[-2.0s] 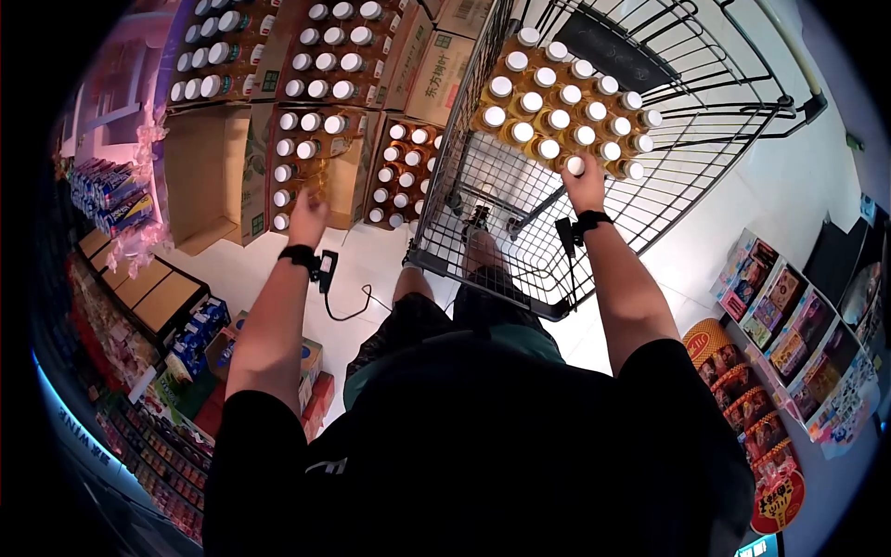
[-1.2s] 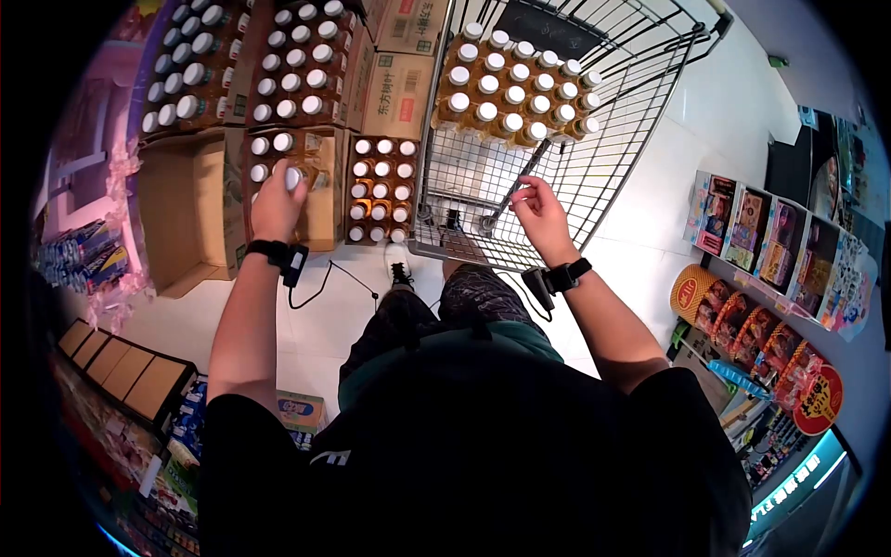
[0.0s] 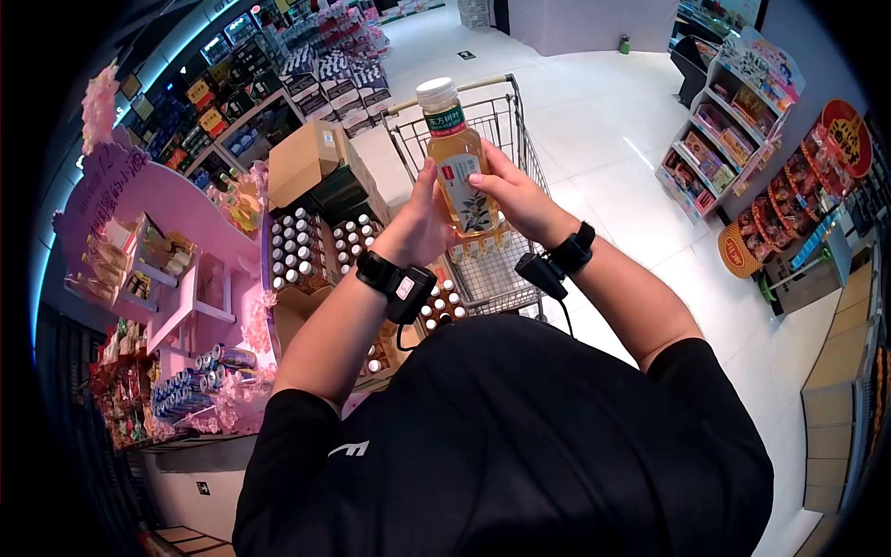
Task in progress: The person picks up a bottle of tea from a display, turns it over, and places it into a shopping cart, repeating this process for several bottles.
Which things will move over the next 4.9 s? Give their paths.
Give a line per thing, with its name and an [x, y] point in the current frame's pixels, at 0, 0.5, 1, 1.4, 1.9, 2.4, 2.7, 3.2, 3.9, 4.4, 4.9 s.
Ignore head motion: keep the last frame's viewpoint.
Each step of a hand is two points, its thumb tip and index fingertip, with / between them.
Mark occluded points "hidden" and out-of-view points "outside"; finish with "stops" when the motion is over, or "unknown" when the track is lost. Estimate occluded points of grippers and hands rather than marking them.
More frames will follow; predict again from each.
white-capped tea bottle: [458, 160] [476, 160] [498, 156] [504, 198] [526, 212] [527, 221] [525, 221] [528, 212] stops
white-capped tea bottle: [381, 304] [381, 304] [381, 304] [381, 304] [381, 304] [381, 304] [381, 304] [380, 305] [374, 258] [391, 168] [433, 144]
left hand: [429, 153]/[479, 163] [514, 196]/[480, 155] [505, 206]/[480, 177] [487, 223]/[494, 200] [443, 271]/[447, 275] [439, 339]/[440, 344] [437, 327]/[437, 333] [378, 313]/[364, 313] [373, 259]/[367, 251] [356, 136]/[361, 133] [412, 130]/[433, 137]
right hand: [473, 169]/[461, 137] [467, 174]/[474, 127] [504, 134]/[484, 128] [490, 168]/[479, 134] [519, 197]/[525, 187] [521, 208]/[523, 206] [517, 210]/[520, 205] [513, 207]/[520, 197] [444, 236]/[442, 233] [399, 165]/[395, 153] [424, 133]/[431, 123]

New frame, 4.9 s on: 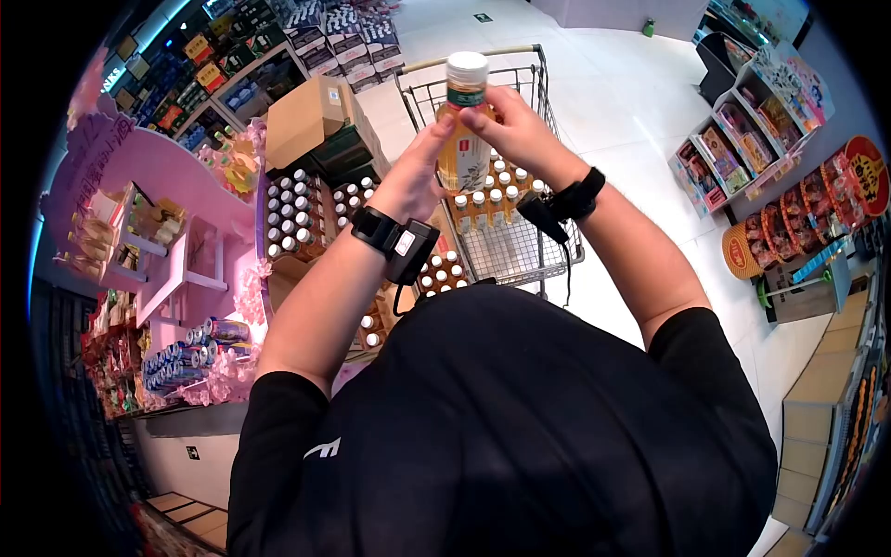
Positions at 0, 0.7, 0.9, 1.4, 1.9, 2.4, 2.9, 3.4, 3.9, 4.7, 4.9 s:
white-capped tea bottle: [465, 125] [533, 172] [533, 179] [528, 181] [525, 192] stops
white-capped tea bottle: [374, 268] [374, 268] [374, 268] [374, 268] [374, 268] [374, 268] [373, 271] [378, 259] [368, 195] [429, 156] [424, 159]
left hand: [446, 109]/[464, 115] [459, 209]/[464, 218] [439, 246]/[446, 253] [449, 255]/[454, 260] [451, 265]/[454, 271] [421, 302]/[423, 306] [376, 259]/[358, 263] [378, 254]/[369, 250] [346, 160]/[349, 139] [397, 134]/[446, 147] [393, 138]/[442, 155]
right hand: [460, 115]/[465, 99] [531, 153]/[537, 141] [532, 162]/[538, 155] [523, 171]/[525, 161] [520, 192]/[520, 180] [515, 184]/[521, 174] [530, 216]/[532, 218] [496, 224]/[499, 223] [400, 221]/[387, 186] [452, 131]/[422, 136] [441, 138]/[422, 146]

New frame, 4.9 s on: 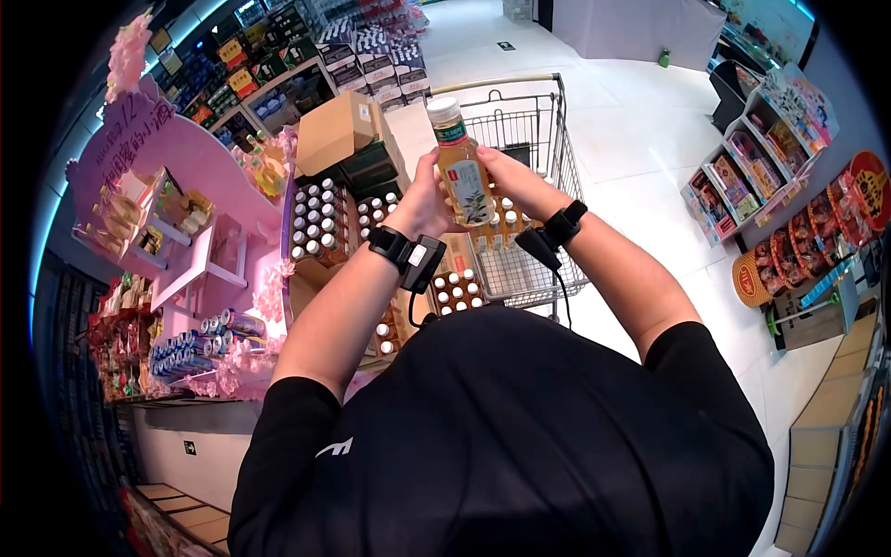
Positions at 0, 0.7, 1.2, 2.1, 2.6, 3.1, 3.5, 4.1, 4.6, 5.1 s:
white-capped tea bottle: [461, 164] [434, 184] [503, 201] [485, 240] stops
white-capped tea bottle: [395, 336] [395, 336] [395, 336] [395, 336] [391, 342] [399, 336] [418, 290] [466, 161] [483, 142] [461, 161]
left hand: [434, 144]/[475, 164] [405, 161]/[455, 169] [489, 216]/[486, 222] [421, 333]/[424, 332] [395, 341]/[383, 343] [401, 338]/[390, 335] [410, 290]/[399, 279] [436, 146]/[463, 153] [473, 170]/[459, 138] [459, 168]/[451, 145]
right hand: [477, 146]/[458, 154] [464, 197]/[451, 150] [499, 206]/[499, 197] [479, 248]/[482, 235] [502, 250]/[505, 239] [511, 245]/[512, 237] [465, 247]/[459, 237] [478, 147]/[463, 140] [500, 120]/[483, 119] [463, 146]/[464, 134]

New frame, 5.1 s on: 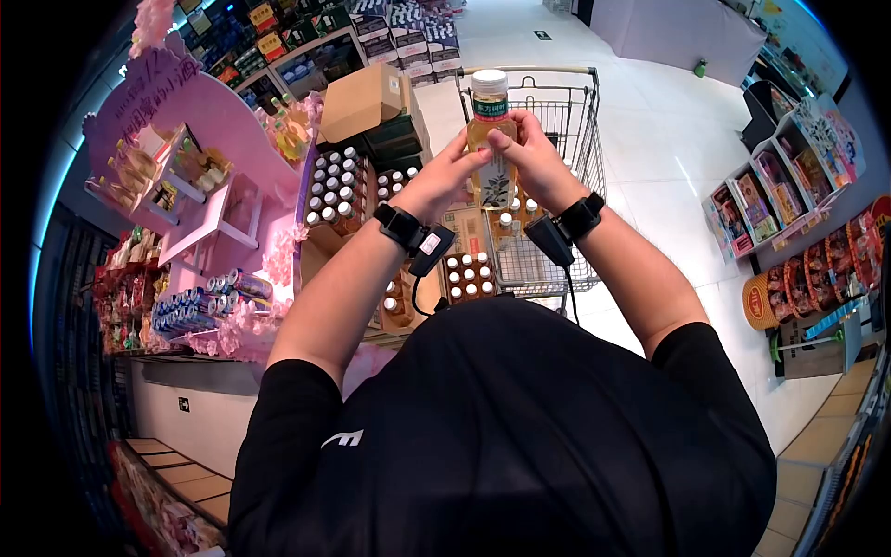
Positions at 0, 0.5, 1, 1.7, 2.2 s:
white-capped tea bottle: [491, 142] [518, 168] [530, 210] [518, 222] [519, 223]
left hand: [489, 148]/[482, 125] [516, 196]/[507, 161] [458, 282]/[457, 284] [462, 313]/[453, 313] [404, 290]/[390, 290]
right hand: [496, 127]/[497, 115] [518, 171]/[528, 159] [528, 210]/[534, 205] [516, 226]/[523, 217] [539, 232]/[546, 231]

